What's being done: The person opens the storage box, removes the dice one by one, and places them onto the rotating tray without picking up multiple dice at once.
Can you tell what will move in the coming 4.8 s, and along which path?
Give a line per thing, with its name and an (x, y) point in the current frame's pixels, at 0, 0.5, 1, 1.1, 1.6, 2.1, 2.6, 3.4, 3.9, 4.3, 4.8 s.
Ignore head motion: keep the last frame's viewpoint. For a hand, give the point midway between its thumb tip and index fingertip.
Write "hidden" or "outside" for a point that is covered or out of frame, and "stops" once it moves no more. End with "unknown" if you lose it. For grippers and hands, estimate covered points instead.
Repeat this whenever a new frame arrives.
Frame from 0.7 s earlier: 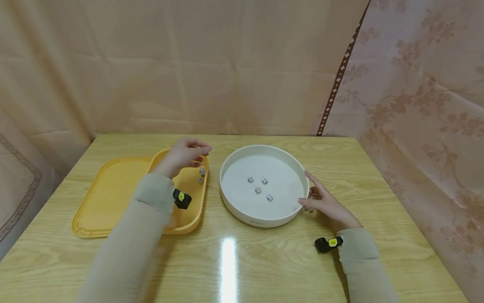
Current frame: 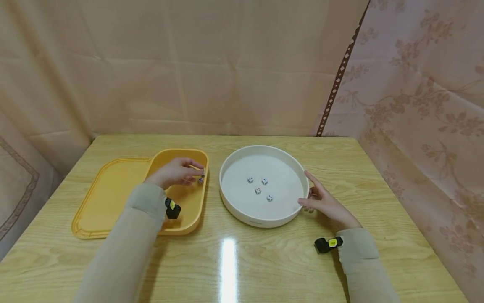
small white die: (200, 181) (200, 181) (201, 179) (201, 179) (201, 180) (201, 179) (200, 177) (198, 163) (209, 151) (224, 150) (244, 151)
left hand: (204, 172) (200, 181) (204, 183) (204, 183) (203, 183) (203, 182) (203, 180) (202, 165) (213, 154) (228, 152) (248, 154)

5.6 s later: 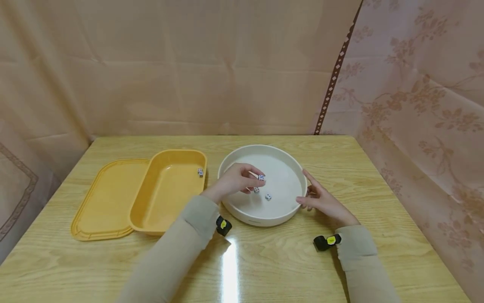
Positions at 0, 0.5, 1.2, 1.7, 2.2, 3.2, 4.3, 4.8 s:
small white die: (261, 178) (267, 190) (262, 195) (263, 207) stops
left hand: (265, 180) (270, 193) (265, 198) (264, 197) (260, 179) (217, 148) (201, 164) (201, 169)

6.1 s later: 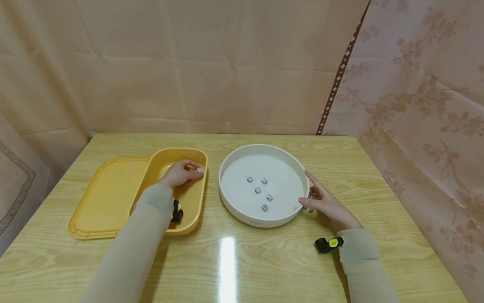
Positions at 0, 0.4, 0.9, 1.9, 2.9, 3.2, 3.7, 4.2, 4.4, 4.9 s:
small white die: (200, 170) (199, 171) (198, 172) (197, 163) (218, 148) (225, 150) (236, 157) (244, 171) (244, 175) (244, 179)
left hand: (202, 172) (201, 173) (202, 175) (200, 166) (222, 150) (229, 153) (240, 159) (248, 174) (248, 177) (246, 182)

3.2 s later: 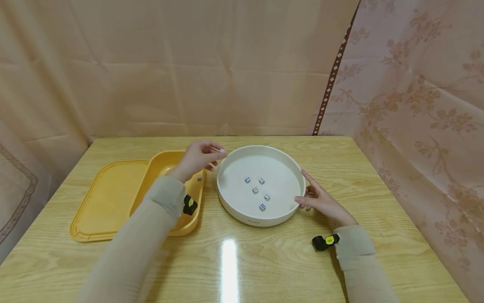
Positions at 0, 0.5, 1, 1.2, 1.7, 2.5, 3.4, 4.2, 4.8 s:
small white die: (222, 151) (233, 157) (241, 170) (241, 175) (240, 179) (240, 184) (241, 194) (249, 207) (249, 207)
left hand: (227, 153) (237, 160) (245, 174) (245, 177) (243, 182) (244, 187) (244, 197) (245, 177) (213, 156)

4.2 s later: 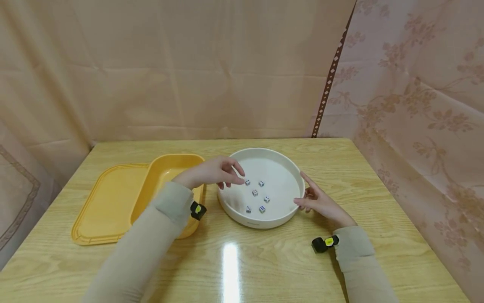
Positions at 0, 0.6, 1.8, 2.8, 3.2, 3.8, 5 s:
small white die: hidden (199, 179) (199, 179) (199, 179) (199, 179) (199, 179) (199, 154)
left hand: (244, 180) (212, 159) (199, 177) (201, 182) (202, 182) (201, 183) (201, 155)

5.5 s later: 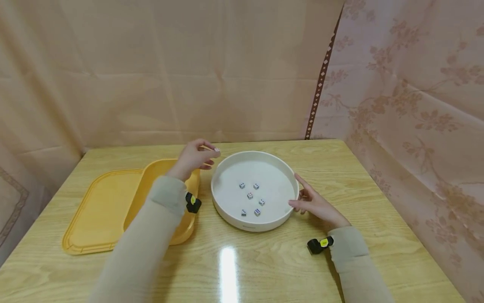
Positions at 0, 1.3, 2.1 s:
small white die: (217, 151) (248, 158) (254, 166)
left hand: (218, 151) (251, 159) (256, 168)

